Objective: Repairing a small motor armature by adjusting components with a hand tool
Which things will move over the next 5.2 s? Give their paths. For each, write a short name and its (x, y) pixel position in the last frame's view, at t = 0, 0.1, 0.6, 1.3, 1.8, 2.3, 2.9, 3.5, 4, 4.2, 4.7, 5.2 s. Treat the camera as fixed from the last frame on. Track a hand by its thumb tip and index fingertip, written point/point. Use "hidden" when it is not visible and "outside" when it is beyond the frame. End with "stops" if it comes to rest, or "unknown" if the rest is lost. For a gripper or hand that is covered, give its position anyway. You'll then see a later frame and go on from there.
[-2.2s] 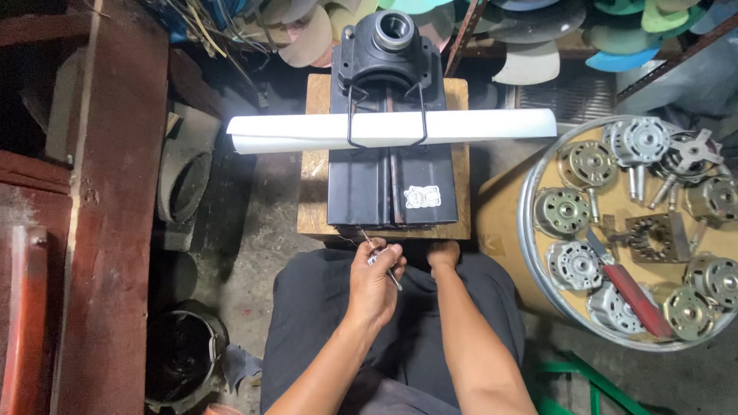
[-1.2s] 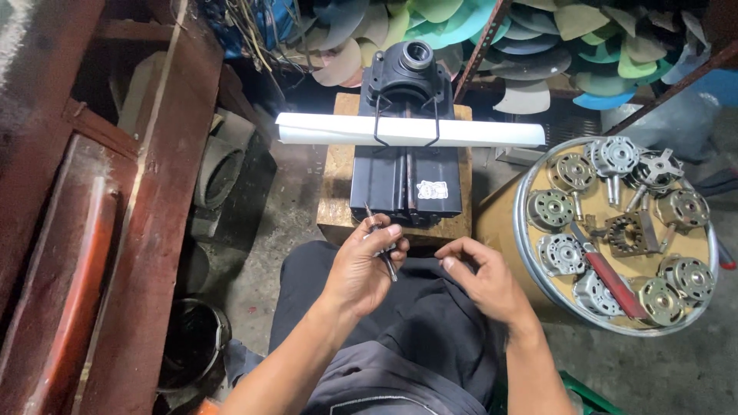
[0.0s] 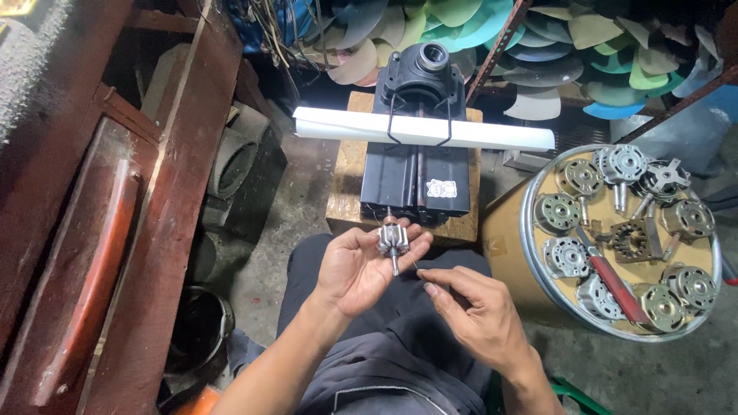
small metal motor armature: (393, 240) (393, 242) (394, 246) (403, 252) (407, 263) (407, 265) (407, 269) (403, 272) (401, 274) (400, 272) (400, 272) (393, 265)
left hand: (378, 240)/(391, 221) (380, 238)/(397, 228) (377, 235)/(397, 240) (392, 246)/(400, 237) (405, 254)/(407, 247) (411, 267)/(409, 242) (406, 287)/(410, 245) (398, 289)/(409, 248) (396, 290)/(408, 246) (394, 289)/(406, 245) (392, 291)/(405, 247) (382, 280)/(398, 237)
right hand: (430, 290)/(418, 275) (432, 292)/(421, 278) (428, 293)/(418, 281) (430, 282)/(421, 271) (424, 248)/(415, 244) (422, 248)/(416, 247) (420, 258)/(427, 254) (428, 255)/(435, 260) (427, 256)/(435, 262) (428, 256)/(435, 263) (430, 256)/(437, 263) (425, 262)/(425, 262)

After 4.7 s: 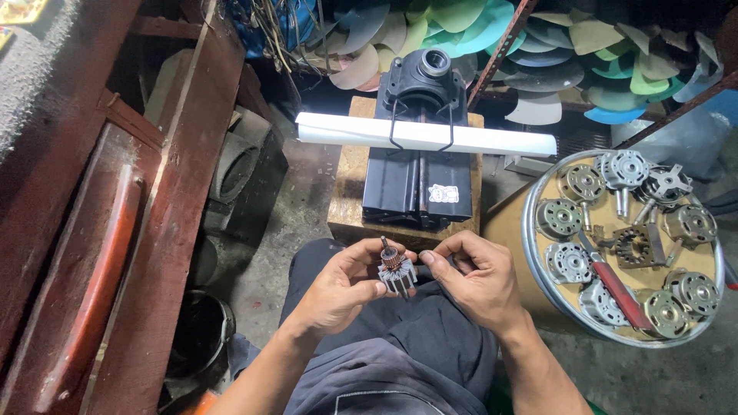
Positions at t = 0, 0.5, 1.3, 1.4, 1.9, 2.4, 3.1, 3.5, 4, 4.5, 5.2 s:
small metal motor armature: (397, 272) (389, 265) (389, 247) (391, 247) (389, 285) (403, 260) (403, 255) (401, 252) (408, 256) (407, 257) (401, 261)
left hand: (389, 291)/(401, 246) (378, 280)/(394, 236) (379, 250)/(389, 231) (381, 249)/(385, 232) (388, 283)/(385, 272) (405, 255)/(397, 248) (405, 251)/(401, 242) (403, 249)/(400, 239) (409, 264)/(403, 236) (399, 274)/(402, 232) (393, 276)/(400, 237)
right hand: (426, 256)/(434, 263) (421, 262)/(421, 262) (415, 264)/(405, 261) (418, 270)/(410, 259) (413, 299)/(410, 288) (426, 262)/(429, 249) (422, 256)/(430, 243) (423, 248)/(429, 236) (422, 239)/(427, 229) (429, 243)/(440, 246) (429, 244)/(437, 250)

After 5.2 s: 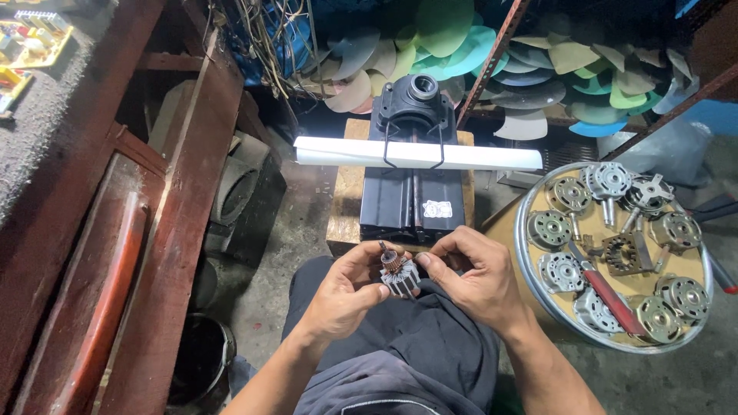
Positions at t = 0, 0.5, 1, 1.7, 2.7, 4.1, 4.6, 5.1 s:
small metal motor armature: (399, 276) (388, 262) (383, 246) (394, 263) (397, 273) (392, 277) (381, 260) (382, 249)
left hand: (392, 291)/(397, 252) (375, 278)/(388, 237) (371, 258)/(384, 226) (392, 260)/(392, 253) (395, 290)/(397, 251) (386, 295)/(396, 253) (367, 276)/(381, 235) (370, 262)/(381, 232)
right hand: (424, 258)/(433, 264) (418, 261)/(418, 264) (423, 275)/(412, 270) (413, 256)/(407, 256) (413, 256)/(415, 256) (423, 255)/(441, 267) (422, 259)/(413, 258) (413, 272)/(405, 270)

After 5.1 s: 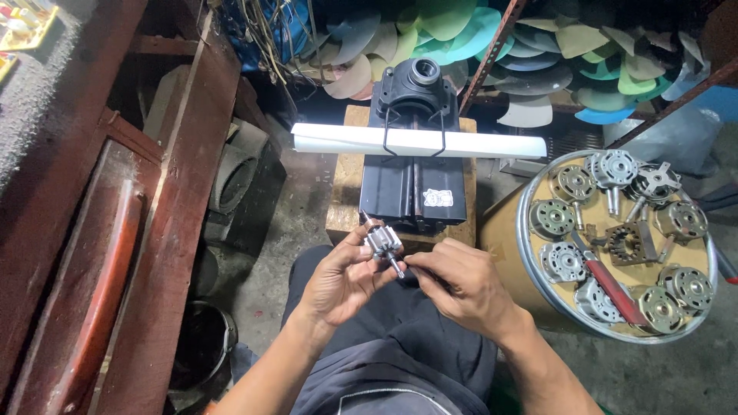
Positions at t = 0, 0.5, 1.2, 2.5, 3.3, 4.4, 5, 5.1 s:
small metal motor armature: (383, 242) (388, 259) (391, 263) (396, 272) (382, 246) (389, 261) stops
left hand: (371, 255)/(382, 224) (386, 256)/(388, 245) (394, 262)/(392, 247) (389, 292)/(399, 249) (367, 260)/(382, 225) (391, 260)/(388, 246) stops
right hand: (414, 266)/(407, 264) (406, 259)/(402, 260) (410, 253)/(409, 252) (419, 252)/(431, 259) (417, 265)/(407, 262) (407, 253)/(403, 253) stops

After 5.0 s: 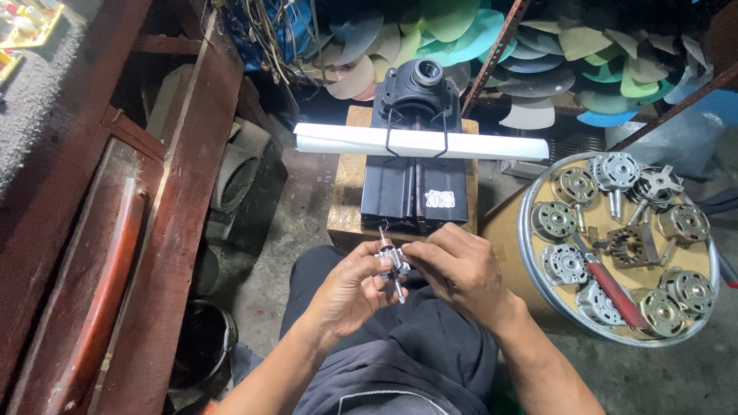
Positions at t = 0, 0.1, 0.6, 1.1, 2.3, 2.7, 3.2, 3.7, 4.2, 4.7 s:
small metal motor armature: (392, 262) (393, 263) (394, 266) (396, 269) (385, 248) (385, 253) (391, 264) (392, 264) (397, 266) (398, 267)
left hand: (394, 261)/(391, 246) (395, 263)/(392, 247) (402, 282)/(394, 247) (391, 285)/(394, 245) (371, 258)/(386, 225) (379, 251)/(381, 239) (393, 256)/(389, 249) (395, 257)/(390, 249) (399, 283)/(394, 244) (394, 282)/(401, 254)
right hand: (410, 253)/(407, 254) (412, 250)/(409, 251) (406, 253)/(406, 251) (421, 251)/(426, 251) (415, 270)/(407, 270) (414, 266)/(410, 267) (411, 255)/(410, 256) (412, 253)/(413, 255) (412, 252)/(414, 252) (417, 255)/(417, 252)

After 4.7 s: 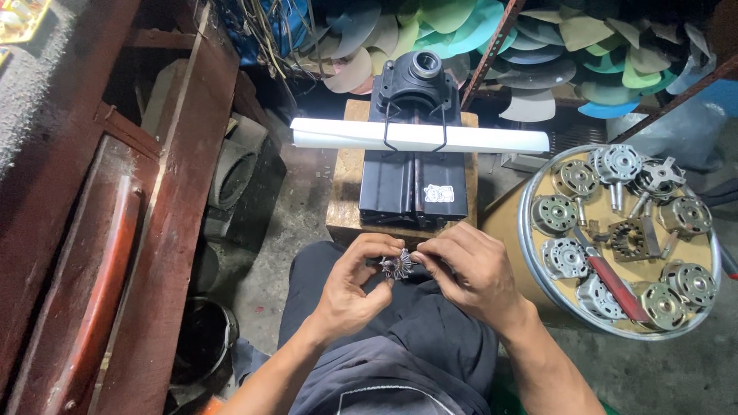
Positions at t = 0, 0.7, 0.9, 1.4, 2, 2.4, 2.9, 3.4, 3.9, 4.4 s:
small metal motor armature: (398, 265) (400, 270) (400, 270) (399, 271) (399, 271) (387, 254) (382, 244) (391, 266) stops
left hand: (393, 280)/(400, 252) (383, 287)/(401, 268) (383, 287)/(401, 268) (383, 288)/(401, 269) (386, 287)/(398, 270) (376, 270)/(371, 233) (369, 248)/(372, 235) (387, 257)/(388, 254) (392, 259)/(393, 255) (394, 261)/(393, 255)
right hand: (417, 253)/(416, 250) (415, 252)/(422, 248) (415, 252)/(422, 249) (415, 252)/(424, 249) (414, 252)/(421, 251) (415, 253)/(410, 254) (414, 266)/(408, 264) (404, 260)/(403, 257) (409, 254)/(409, 253) (408, 252)/(410, 252)

